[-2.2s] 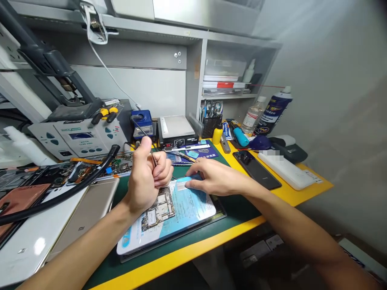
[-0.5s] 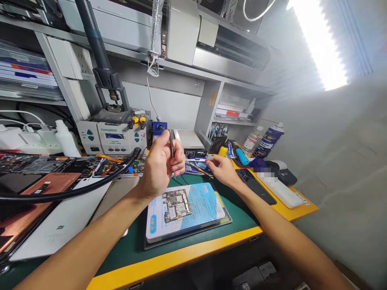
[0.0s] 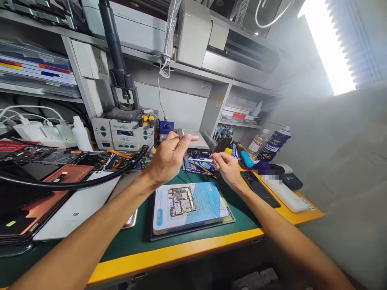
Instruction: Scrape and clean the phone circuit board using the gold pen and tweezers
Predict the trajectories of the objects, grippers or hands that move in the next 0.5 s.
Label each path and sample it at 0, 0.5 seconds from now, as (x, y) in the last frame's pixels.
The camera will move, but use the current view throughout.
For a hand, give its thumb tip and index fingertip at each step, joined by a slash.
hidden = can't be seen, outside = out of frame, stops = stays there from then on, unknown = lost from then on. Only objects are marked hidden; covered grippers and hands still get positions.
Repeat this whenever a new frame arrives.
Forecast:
perforated silver tweezers: (181, 135) (188, 156)
left hand: (193, 136)/(192, 137) (195, 155)/(193, 155)
right hand: (207, 158)/(208, 152) (201, 165)/(200, 169)

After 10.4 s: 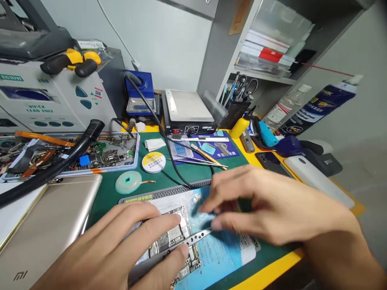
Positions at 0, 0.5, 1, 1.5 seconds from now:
long silver tweezers: (198, 161) (195, 161) (253, 155) (248, 163)
right hand: (212, 217)/(202, 215) (209, 166)/(205, 167) (251, 152)/(253, 148) (210, 184)/(209, 177)

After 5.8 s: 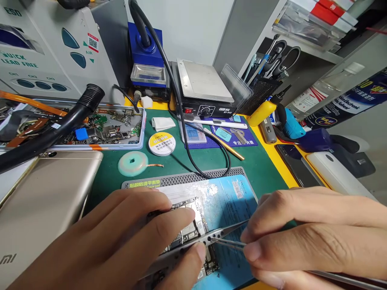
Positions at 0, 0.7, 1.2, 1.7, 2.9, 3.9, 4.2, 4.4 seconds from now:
perforated silver tweezers: hidden hidden (193, 243) (192, 243) (210, 250) (185, 249) (178, 232) (174, 223)
long silver tweezers: (287, 262) (306, 265) (312, 256) (316, 229) (313, 177) (317, 230) (340, 220) (321, 208)
phone circuit board: hidden hidden (187, 236) (187, 237) (188, 263) (186, 267) stops
right hand: (254, 278)/(251, 267) (257, 273)/(248, 264) (260, 261)/(254, 261) (257, 230)/(267, 237) (248, 175)/(237, 169) (248, 229)/(241, 223) (254, 205)/(249, 197) (247, 200)/(242, 189)

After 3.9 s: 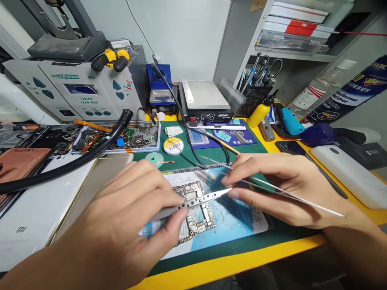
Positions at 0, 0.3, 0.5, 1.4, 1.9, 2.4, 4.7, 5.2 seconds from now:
perforated silver tweezers: (189, 204) (183, 191) (181, 188) (176, 186) (177, 190) (190, 196) hidden hidden
long silver tweezers: (272, 188) (280, 177) (274, 173) (264, 172) (264, 175) (264, 183) (258, 177) (266, 148)
left hand: (175, 204)/(181, 207) (166, 196)/(172, 195) (166, 192)/(172, 192) (160, 189)/(164, 192) (160, 194)/(167, 194) (175, 199)/(185, 201) unknown
right hand: (231, 194)/(224, 188) (232, 175)/(229, 171) (230, 174)/(226, 167) (223, 175)/(221, 168) (225, 176)/(221, 171) (230, 186)/(221, 177) (233, 186)/(220, 176) (251, 151)/(243, 148)

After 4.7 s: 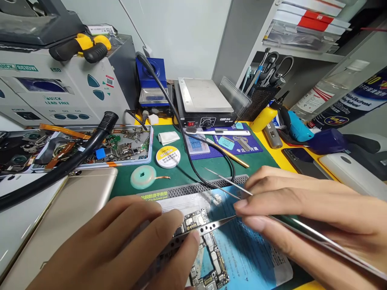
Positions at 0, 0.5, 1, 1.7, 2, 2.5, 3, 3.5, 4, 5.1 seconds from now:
perforated silver tweezers: hidden hidden hidden (194, 247) (191, 248) (186, 246) (176, 235) (169, 222) (158, 223) (172, 210)
long silver tweezers: (293, 224) (310, 183) hidden outside outside outside (378, 227) (374, 223) (372, 220) (344, 270)
phone circuit board: hidden hidden hidden (193, 284) (193, 284) (193, 284) (193, 284) (193, 284) (193, 284) (193, 264)
right hand: (250, 225)/(237, 220) (281, 182)/(270, 179) (298, 235)/(310, 262) (279, 236)/(294, 250) (276, 244)/(286, 253) (275, 242)/(287, 253) (288, 268)/(280, 249) (285, 265)/(280, 247) (283, 259)/(279, 248) outside

